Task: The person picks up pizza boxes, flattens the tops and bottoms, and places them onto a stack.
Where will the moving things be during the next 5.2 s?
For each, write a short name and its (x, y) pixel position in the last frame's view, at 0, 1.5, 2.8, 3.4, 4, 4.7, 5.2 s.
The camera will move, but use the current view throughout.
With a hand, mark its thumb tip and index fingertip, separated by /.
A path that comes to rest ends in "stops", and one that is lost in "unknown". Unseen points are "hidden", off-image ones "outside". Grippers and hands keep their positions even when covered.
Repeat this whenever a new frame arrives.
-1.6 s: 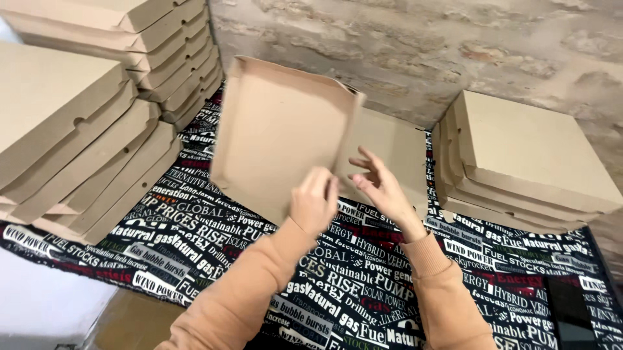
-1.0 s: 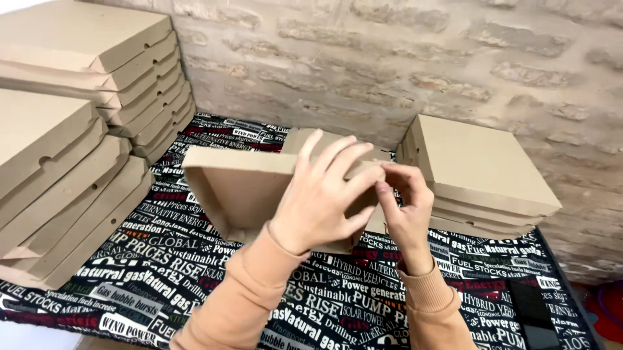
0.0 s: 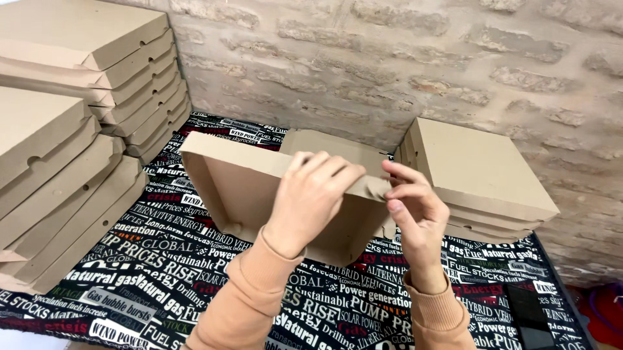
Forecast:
brown cardboard pizza box bottom: (284, 197) (275, 191) (275, 190) (275, 188) (319, 178) (282, 194) (275, 198)
left hand: (337, 181)/(359, 169) (363, 193)/(370, 182) (339, 186)/(355, 171) (365, 188)/(367, 179) (234, 131)/(237, 121) (299, 177)/(323, 157) (362, 191)/(366, 178)
right hand: (390, 199)/(390, 188) (387, 187)/(392, 188) (373, 186)/(382, 181) (392, 182)/(395, 183) (413, 190)/(420, 167) (378, 193)/(384, 180) (382, 186)/(386, 182)

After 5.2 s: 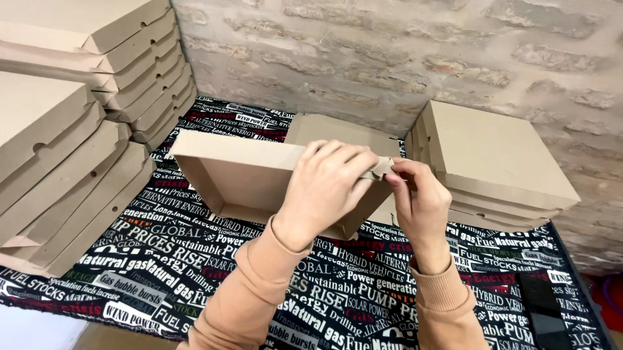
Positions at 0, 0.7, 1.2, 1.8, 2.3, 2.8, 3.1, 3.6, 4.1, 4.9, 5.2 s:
brown cardboard pizza box bottom: (280, 183) (276, 186) (295, 146) (352, 146) (339, 160) (338, 166) (337, 168) (339, 166) stops
black smartphone: (544, 309) (544, 309) (544, 309) (544, 309) (544, 309) (544, 309) (544, 309) (544, 309) (544, 309) (554, 294) (573, 287)
left hand: (370, 176)/(375, 162) (328, 168)/(359, 150) (193, 91)/(185, 90) (260, 130)/(262, 123) (276, 181)/(287, 170) (285, 181)/(286, 174) (282, 181)/(284, 176) (279, 177)/(284, 163) (289, 179)/(291, 162) (280, 172)/(290, 158) (279, 169)/(288, 157)
right hand: (391, 170)/(396, 166) (421, 178)/(420, 154) (401, 178)/(407, 152) (521, 157)/(460, 159) (391, 198)/(385, 177) (393, 205)/(384, 188) (392, 210)/(382, 193) (393, 197)/(387, 181) (425, 207)/(422, 197) (536, 304)/(584, 300) (550, 296)/(616, 298)

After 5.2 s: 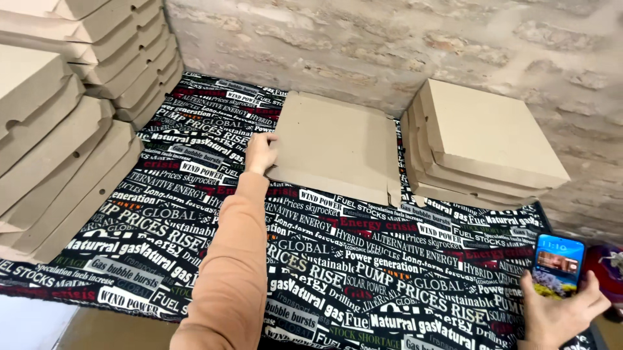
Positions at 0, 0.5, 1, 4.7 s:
black smartphone: (557, 266) (561, 271) (568, 277) hidden
closed brown pizza box: (29, 89) (29, 89) (29, 89) outside
left hand: (269, 152)/(278, 139) (274, 149)/(277, 140) (274, 149)/(276, 140) outside

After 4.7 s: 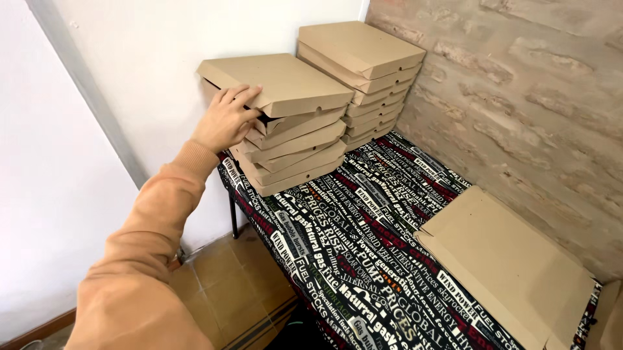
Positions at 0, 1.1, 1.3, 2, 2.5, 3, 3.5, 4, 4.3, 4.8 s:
closed brown pizza box: (274, 84) (278, 78) (278, 82) (278, 86) (354, 103) stops
brown pizza box lid with thumb notch: outside outside outside outside outside outside outside (449, 202) (374, 215) (415, 200)
brown cardboard pizza box bottom: hidden hidden hidden hidden hidden hidden outside (441, 275) (366, 250) (393, 198)
left hand: (252, 123)/(256, 115) (279, 131)/(258, 107) (268, 123)/(252, 115) (265, 128)/(261, 106) (438, 238)/(442, 240) outside outside (363, 221)/(366, 212) (322, 209)/(324, 187) (393, 235)/(386, 168)

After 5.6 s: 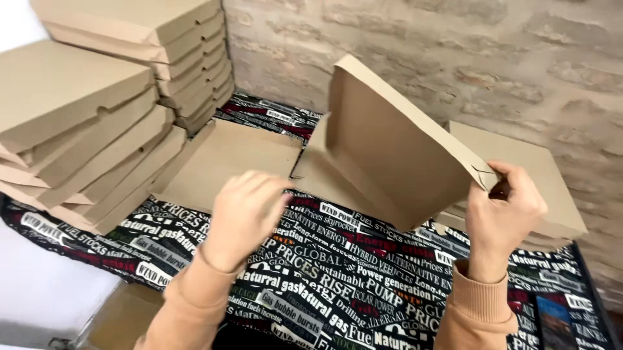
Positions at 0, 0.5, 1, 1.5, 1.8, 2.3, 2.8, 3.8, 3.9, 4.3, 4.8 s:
black smartphone: (557, 323) (557, 323) (557, 323) (567, 333) (567, 327) (566, 331) (567, 330) (548, 325) stops
brown pizza box lid with thumb notch: (404, 146) (343, 182) (343, 177) (345, 187) (358, 192) (364, 194) (365, 199) (334, 191) (332, 192) (342, 191) (353, 196)
left hand: (289, 194)/(293, 188) (413, 190)/(430, 185) (419, 197)/(424, 186) (436, 210)/(432, 208) (358, 175)/(380, 167) (271, 147)/(280, 137) (267, 154)/(280, 150) (423, 175)/(429, 167) (426, 180)/(430, 167) (428, 190)/(434, 187) (279, 140)/(271, 114)
right hand: (484, 175)/(486, 165) (443, 214)/(452, 196) (448, 198)/(446, 187) (535, 320)/(590, 326) (537, 315)/(581, 319) (538, 316)/(585, 323) (537, 312)/(588, 325) (444, 181)/(453, 174) (452, 180)/(455, 176) (464, 185)/(469, 189) (421, 198)/(426, 176)

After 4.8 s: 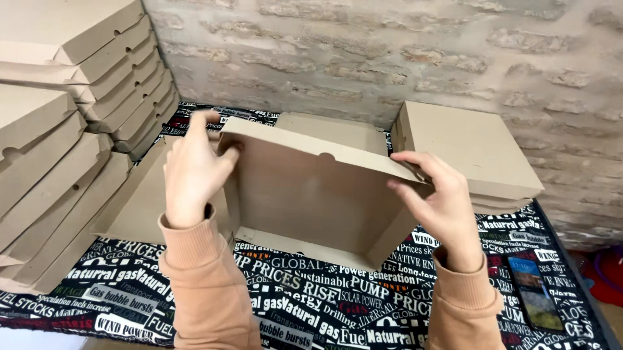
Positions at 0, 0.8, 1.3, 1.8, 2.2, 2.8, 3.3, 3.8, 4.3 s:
brown pizza box lid with thumb notch: (321, 194) (300, 182) (300, 181) (305, 180) (315, 183) (325, 177) (335, 153) (296, 170) (297, 175)
left hand: (233, 147)/(219, 119) (344, 147)/(367, 138) (367, 145)/(379, 147) (385, 160)/(384, 142) (409, 173)/(407, 169) (234, 149)/(216, 115) (270, 111)/(281, 99) (344, 138)/(357, 136) (377, 155)/(379, 148)
right hand: (390, 183)/(391, 160) (410, 185)/(428, 156) (392, 161)/(399, 151) (413, 154)/(419, 154) (431, 167)/(433, 171) (412, 162)/(406, 149) (433, 174)/(432, 163) (397, 170)/(408, 137) (408, 155)/(411, 156)

